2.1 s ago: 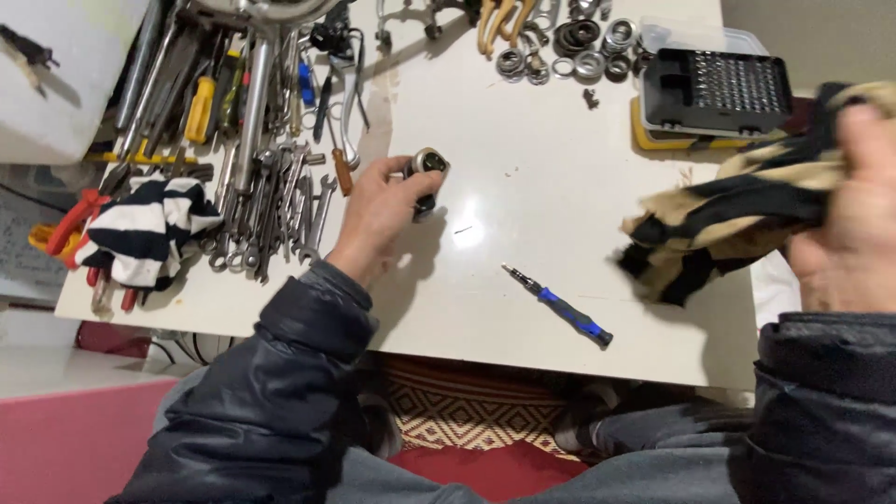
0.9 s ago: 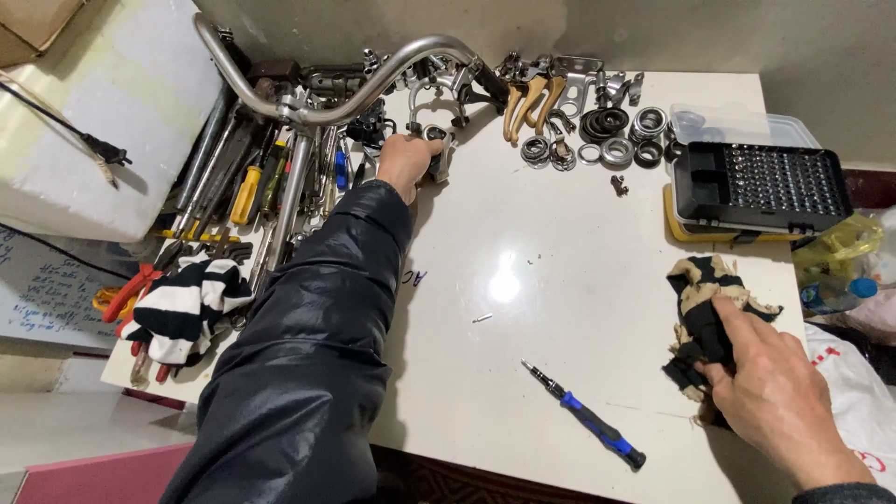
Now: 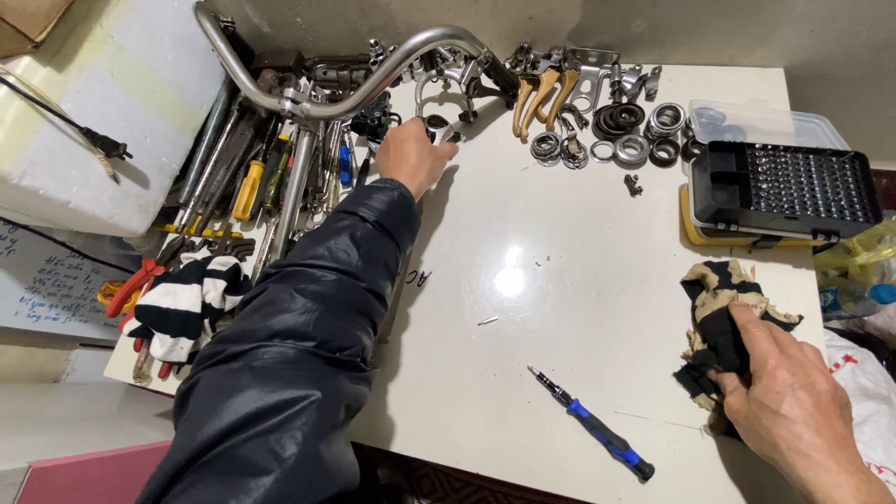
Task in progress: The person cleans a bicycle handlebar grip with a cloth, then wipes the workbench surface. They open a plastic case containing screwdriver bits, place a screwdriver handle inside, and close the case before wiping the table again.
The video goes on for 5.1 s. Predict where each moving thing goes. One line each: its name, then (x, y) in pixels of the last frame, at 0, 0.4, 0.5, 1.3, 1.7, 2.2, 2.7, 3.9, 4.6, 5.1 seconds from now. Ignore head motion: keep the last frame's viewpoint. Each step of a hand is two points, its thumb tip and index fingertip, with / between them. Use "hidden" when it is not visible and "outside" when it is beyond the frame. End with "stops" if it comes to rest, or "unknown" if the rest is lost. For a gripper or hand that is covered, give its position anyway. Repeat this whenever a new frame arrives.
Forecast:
silver and black bicycle shifter clamp: (442, 134) (450, 155) stops
tan and black striped cloth: (725, 336) (722, 332) (726, 323) (591, 282) (738, 308) (673, 315) (608, 313) (537, 377) (595, 309) (725, 425)
blue and black screwdriver handle: (596, 427) (596, 427) (596, 427) (596, 427) (609, 424) (609, 434) (502, 303) (467, 344) (505, 389) (506, 391)
small metal screwdriver bit: (531, 370) (531, 370) (531, 370) (531, 370) (545, 362) (551, 369) hidden (402, 293) (470, 331) (470, 325)
left hand: (448, 149)/(426, 147) (430, 159)/(403, 126) (434, 169)/(412, 146) (442, 386)/(433, 351) (611, 472)/(620, 458) (608, 431)/(613, 436) (501, 321)/(503, 297) (453, 334)/(463, 335) (506, 388)/(513, 390) (506, 383)/(502, 381)
right hand: (727, 379)/(743, 311) (724, 374)/(731, 306) (724, 371)/(729, 304) (603, 296)/(607, 246) (772, 330)/(773, 271) (690, 333)/(710, 272) (625, 343)/(625, 290) (570, 392)/(549, 372) (647, 339)/(605, 300) (769, 462)/(748, 399)

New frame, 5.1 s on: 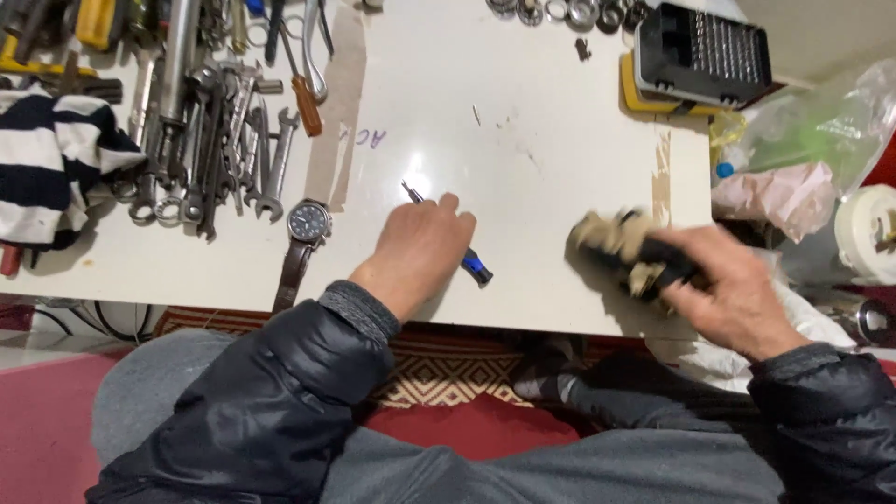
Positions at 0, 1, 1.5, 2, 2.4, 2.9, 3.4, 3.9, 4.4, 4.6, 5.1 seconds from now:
tan and black striped cloth: (633, 256) (557, 291) (541, 242) (478, 215) (579, 198) (610, 196) (685, 248) stops
blue and black screwdriver handle: (452, 241) (447, 244) (431, 216) (387, 160) (414, 190) (436, 209) stops
small metal screwdriver bit: (475, 115) (475, 115) (475, 115) (475, 115) (475, 115) (515, 130) (563, 148) (622, 171) (645, 192) (675, 188) (828, 101)
small metal screwdriver bit: (405, 185) (401, 188) (400, 160) (353, 99) (392, 130) (408, 134) (424, 137) (440, 141) stops
left hand: (447, 238)/(443, 236) (426, 238)/(455, 223) (464, 270)/(461, 248) (417, 201)/(420, 197) (433, 238)/(440, 235) (469, 108)/(455, 106) (466, 116)/(454, 122) (603, 149)/(572, 143) (573, 202)/(568, 198) (546, 227)/(540, 223) (500, 295)/(496, 285)
right hand: (661, 279)/(652, 234) (613, 319)/(577, 289) (596, 289)/(558, 240) (501, 272)/(487, 206) (618, 236)/(600, 190) (650, 240)/(627, 190) (679, 232)/(673, 200) (603, 202)/(610, 180) (630, 206)/(630, 202) (650, 203)/(641, 199) (822, 121)/(815, 117)

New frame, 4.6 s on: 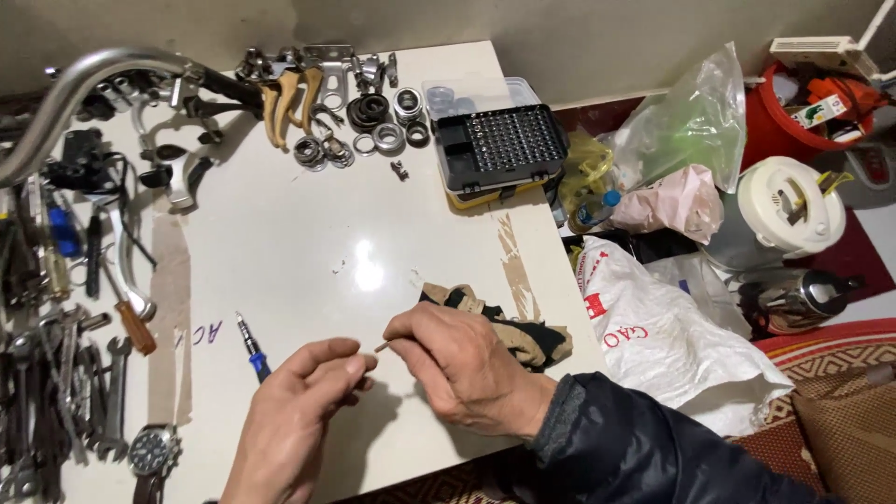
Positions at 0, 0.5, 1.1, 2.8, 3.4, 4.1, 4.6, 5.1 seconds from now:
blue and black screwdriver handle: (262, 368) (262, 368) (262, 368) (262, 368) (262, 368) (262, 368) (262, 368) (229, 381)
small metal screwdriver bit: (381, 347) (548, 162) hidden hidden hidden hidden hidden hidden
small metal screwdriver bit: (238, 316) (238, 316) (238, 316) (238, 316) (238, 316) (238, 316) (212, 320) (186, 323)
left hand: (355, 366)/(365, 352) (370, 423)/(370, 409) (371, 460)/(383, 444) unknown
right hand: (414, 330)/(405, 328) (569, 173)/(565, 170) (566, 157)/(561, 154) (545, 155)/(545, 156) (561, 152)/(556, 149) (553, 153)/(559, 145) (564, 145)/(565, 137) (441, 261)/(440, 234)

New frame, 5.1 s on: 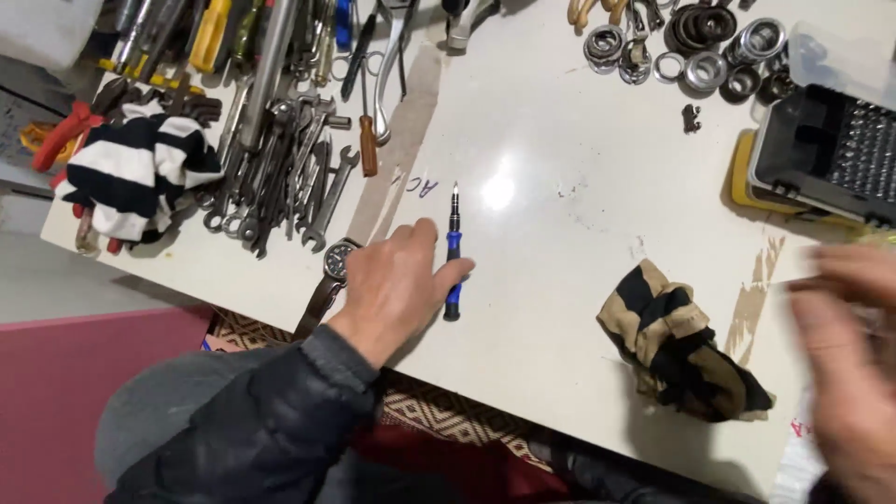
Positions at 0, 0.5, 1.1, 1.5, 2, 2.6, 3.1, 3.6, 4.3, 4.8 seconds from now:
blue and black screwdriver handle: (454, 258) (520, 266) (532, 312) (521, 324) (519, 332) (521, 338) (523, 339) (526, 342) (530, 336) (533, 324)
small metal screwdriver bit: (455, 186) (569, 212) (611, 284) hidden hidden hidden hidden hidden hidden hidden
black bit case with clear lid: (837, 158) (837, 158) (837, 158) (837, 158) (837, 158) (837, 158) (837, 158) (837, 158) (837, 158) (862, 182)
left hand: (465, 266)/(426, 253) (539, 280)/(521, 258) (575, 334)/(581, 319) (562, 341)/(558, 324) (554, 345)/(551, 330) (558, 346)/(555, 336) (552, 351)/(554, 338) (553, 353)/(556, 340) (544, 344)/(548, 331) (537, 331)/(538, 322)
right hand: (787, 296)/(813, 266) (617, 275)/(619, 257) (642, 283)/(629, 285) outside outside outside outside outside outside outside

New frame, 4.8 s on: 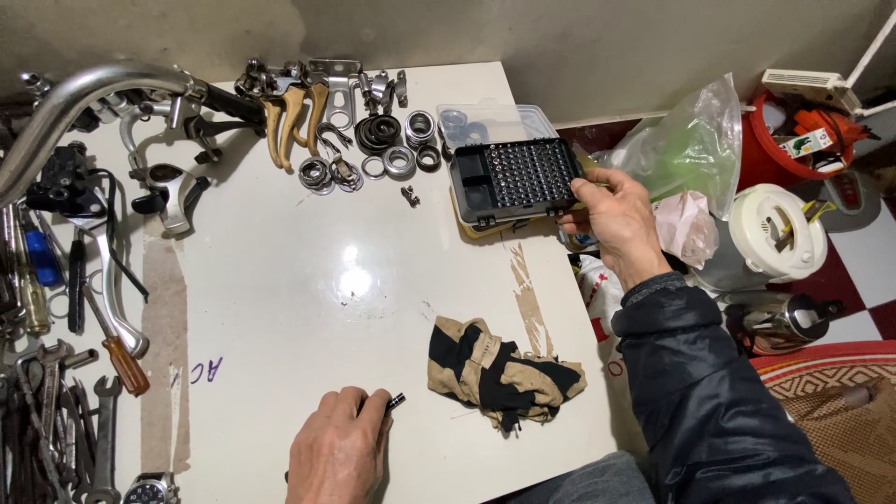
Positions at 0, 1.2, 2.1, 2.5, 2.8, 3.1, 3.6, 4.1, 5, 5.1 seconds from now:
black bit case with clear lid: (515, 179) (382, 343) (410, 402) (402, 400) (405, 404) (407, 407) (410, 420) (412, 420) (392, 399) (392, 384)
left hand: (382, 420)/(381, 410) (298, 393)/(273, 305) (319, 444)/(323, 346) (313, 434)/(324, 360) (317, 434)/(329, 373) (319, 438)/(332, 370) (322, 418)/(341, 388) (325, 417)/(342, 380) (268, 426)/(310, 335) (246, 430)/(296, 335)
right hand: (579, 185)/(579, 176) (474, 331)/(469, 287) (471, 294)/(438, 265) (490, 287)/(452, 275) (470, 289)/(444, 294) (478, 288)/(447, 291) (458, 301)/(460, 323) (456, 307)/(453, 306) (510, 414)/(422, 295) (478, 384)/(422, 299)

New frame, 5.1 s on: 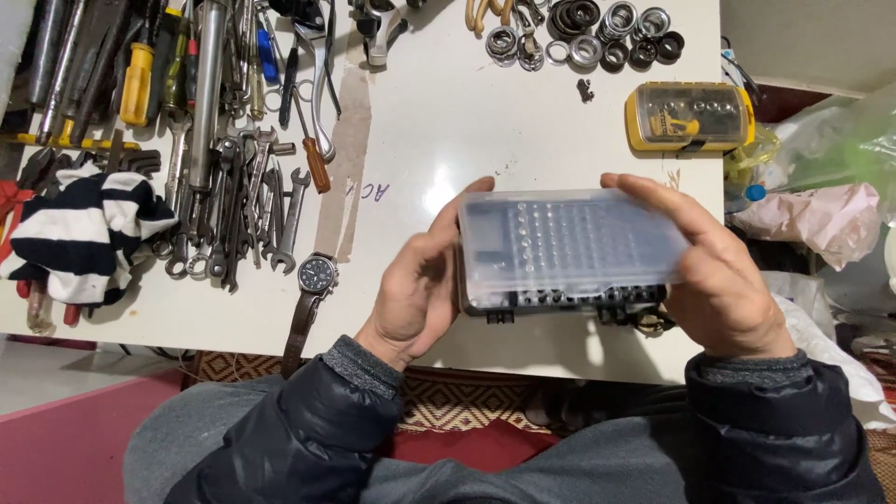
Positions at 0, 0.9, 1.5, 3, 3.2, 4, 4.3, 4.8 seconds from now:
black bit case with clear lid: (564, 255) (542, 221) (559, 219) (466, 201) (490, 225) (503, 206) (497, 197) (506, 212)
left hand: (448, 238)/(491, 183) (509, 255)/(478, 182) (518, 256)/(500, 205) (407, 207)/(444, 189) (425, 208)/(469, 210) (363, 188)/(456, 169) (380, 178)/(448, 153) (394, 201)/(443, 148)
right hand: (678, 268)/(624, 184) (651, 211)/(615, 175) (596, 241)/(597, 200) (525, 264)/(534, 250) (568, 219)/(559, 162) (554, 239)/(592, 155) (543, 257)/(574, 170) (524, 269)/(554, 181)

